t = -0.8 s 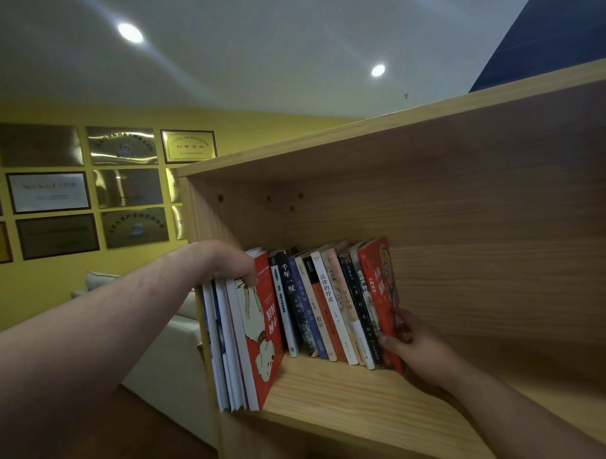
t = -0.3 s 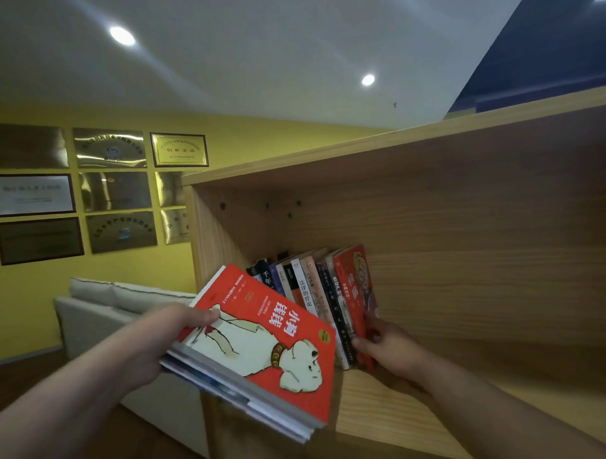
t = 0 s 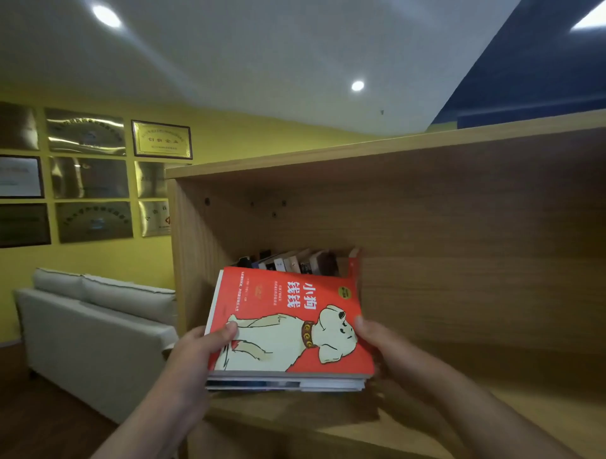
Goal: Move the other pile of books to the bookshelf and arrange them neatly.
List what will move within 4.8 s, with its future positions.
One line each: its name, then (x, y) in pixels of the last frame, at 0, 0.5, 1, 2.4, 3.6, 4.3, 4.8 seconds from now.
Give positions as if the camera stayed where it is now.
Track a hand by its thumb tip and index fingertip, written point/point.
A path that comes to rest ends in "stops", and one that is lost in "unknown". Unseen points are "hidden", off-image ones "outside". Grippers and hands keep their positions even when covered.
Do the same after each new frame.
stack of books with red dog cover: (287, 326) (285, 357) (262, 338) (396, 333) (348, 317) (351, 306) (352, 306)
single red book: (355, 267) (405, 297) (338, 276) (329, 273) (329, 273) (329, 273) (334, 311)
row of assorted paperback books: (289, 264) (289, 264) (289, 264) (289, 264) (289, 264) (292, 311) (295, 311)
left hand: (248, 331)/(246, 330) (238, 369)/(242, 367) (209, 350)/(219, 343) (386, 305)/(370, 294) (358, 356)/(314, 291) (300, 328)/(272, 303) (258, 312)/(261, 298)
right hand: (351, 316)/(333, 341) (376, 302)/(401, 292) (330, 324)/(334, 300) (435, 274)/(448, 248) (353, 375)/(364, 319) (350, 368)/(357, 319) (347, 367)/(353, 318)

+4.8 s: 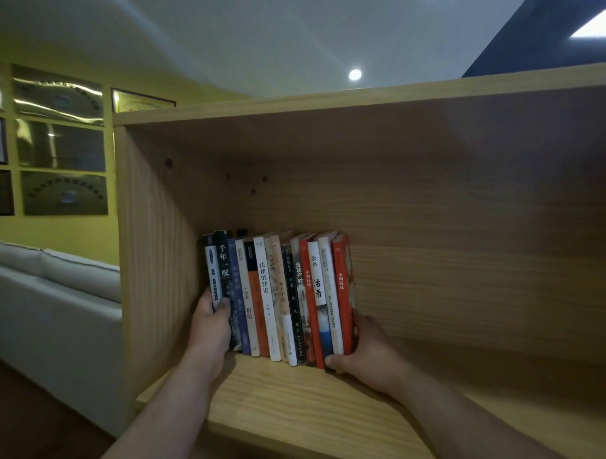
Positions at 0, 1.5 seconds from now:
left hand: (225, 298)/(229, 282) (281, 330)/(260, 271)
right hand: (322, 365)/(333, 310) (316, 344)/(337, 278)

